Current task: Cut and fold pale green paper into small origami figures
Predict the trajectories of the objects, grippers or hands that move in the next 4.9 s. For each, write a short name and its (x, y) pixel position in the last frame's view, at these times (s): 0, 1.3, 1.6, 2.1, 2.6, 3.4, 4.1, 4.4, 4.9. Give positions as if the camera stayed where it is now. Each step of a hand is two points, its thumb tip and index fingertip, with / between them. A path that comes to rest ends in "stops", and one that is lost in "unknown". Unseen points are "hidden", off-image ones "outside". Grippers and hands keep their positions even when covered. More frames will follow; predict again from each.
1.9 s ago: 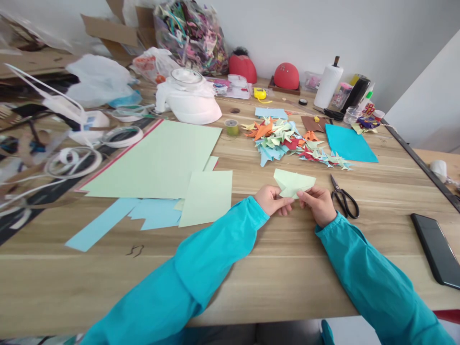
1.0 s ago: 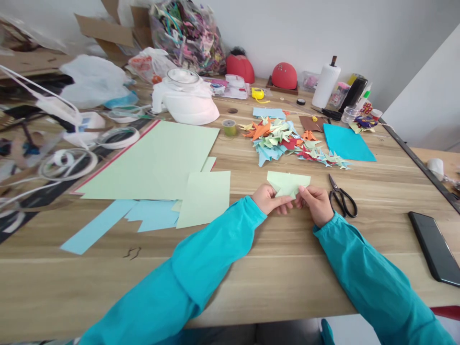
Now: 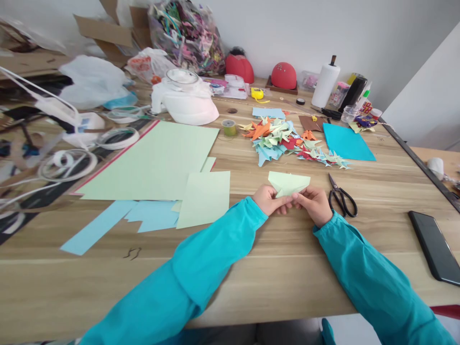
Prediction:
folded pale green paper: (288, 183) (290, 184) (289, 183) (289, 183) (289, 183) (293, 185) (296, 186) (295, 186) (297, 182)

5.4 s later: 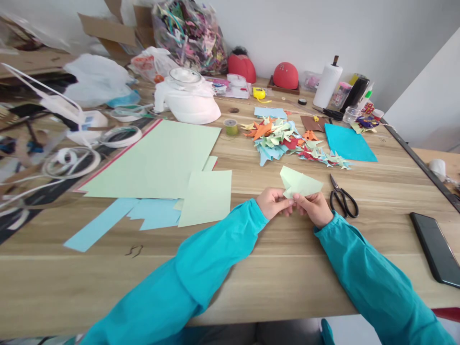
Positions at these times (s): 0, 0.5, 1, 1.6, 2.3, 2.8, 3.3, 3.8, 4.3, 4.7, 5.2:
left hand: (302, 203)/(294, 208) (301, 201)/(291, 204) (301, 204)/(292, 205) (302, 205)/(292, 206) (296, 192)/(292, 205) (301, 204)/(292, 207) stops
right hand: (293, 195)/(297, 211) (292, 198)/(297, 212) (292, 198)/(294, 210) (293, 196)/(297, 209) (298, 189)/(303, 208) (297, 190)/(299, 206) (298, 190)/(298, 206) (290, 199)/(295, 209) (297, 191)/(297, 207) stops

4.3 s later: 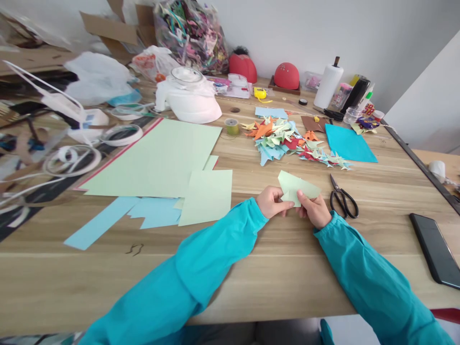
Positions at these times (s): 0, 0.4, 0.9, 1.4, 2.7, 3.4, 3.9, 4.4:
left hand: (299, 207)/(292, 207) (300, 207)/(293, 207) (299, 205)/(293, 206) (301, 202)/(292, 206) (286, 179)/(281, 204) (294, 190)/(286, 194) (290, 196)/(293, 196) (287, 184)/(281, 183)
right hand: (298, 191)/(297, 207) (301, 188)/(297, 205) (299, 189)/(298, 208) (303, 188)/(297, 211) (286, 206)/(292, 215) (296, 192)/(294, 208) (300, 188)/(294, 205) (307, 184)/(307, 181)

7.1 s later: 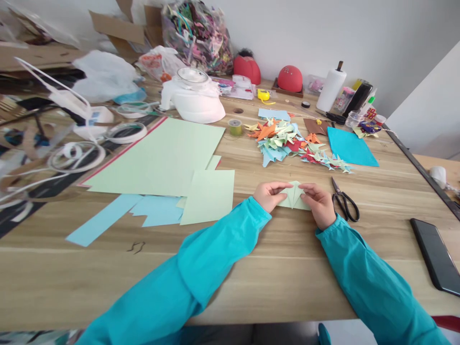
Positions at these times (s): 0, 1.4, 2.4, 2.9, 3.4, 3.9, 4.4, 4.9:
folded pale green paper: (294, 197) (291, 203) (294, 205) (294, 206) stops
left hand: (292, 195)/(294, 187) (295, 193)/(290, 193) (294, 192)/(290, 189) (297, 196)/(290, 190) (296, 195)/(290, 190) (294, 186)/(291, 191) (298, 196)/(291, 201) (299, 201)/(292, 205)
right hand: (300, 195)/(299, 188) (294, 204)/(298, 194) (297, 196)/(301, 192) (299, 194)/(301, 192) (300, 193)/(300, 191) (299, 193)/(301, 188) (297, 195)/(298, 199) (296, 200)/(293, 208)

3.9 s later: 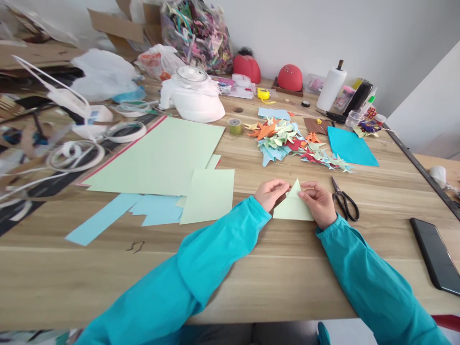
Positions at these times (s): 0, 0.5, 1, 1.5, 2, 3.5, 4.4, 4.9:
left hand: (294, 186)/(291, 190) (297, 195)/(291, 200) (299, 200)/(292, 204) (300, 203)/(294, 205) (300, 201)/(290, 206) (300, 197)/(289, 206) (301, 206)/(291, 210) (298, 197)/(292, 203)
right hand: (299, 193)/(301, 187) (297, 194)/(298, 198) (296, 199)/(293, 207) (293, 207)/(294, 210) (298, 196)/(302, 210) (297, 197)/(298, 210) (291, 205)/(298, 216) (298, 195)/(298, 211)

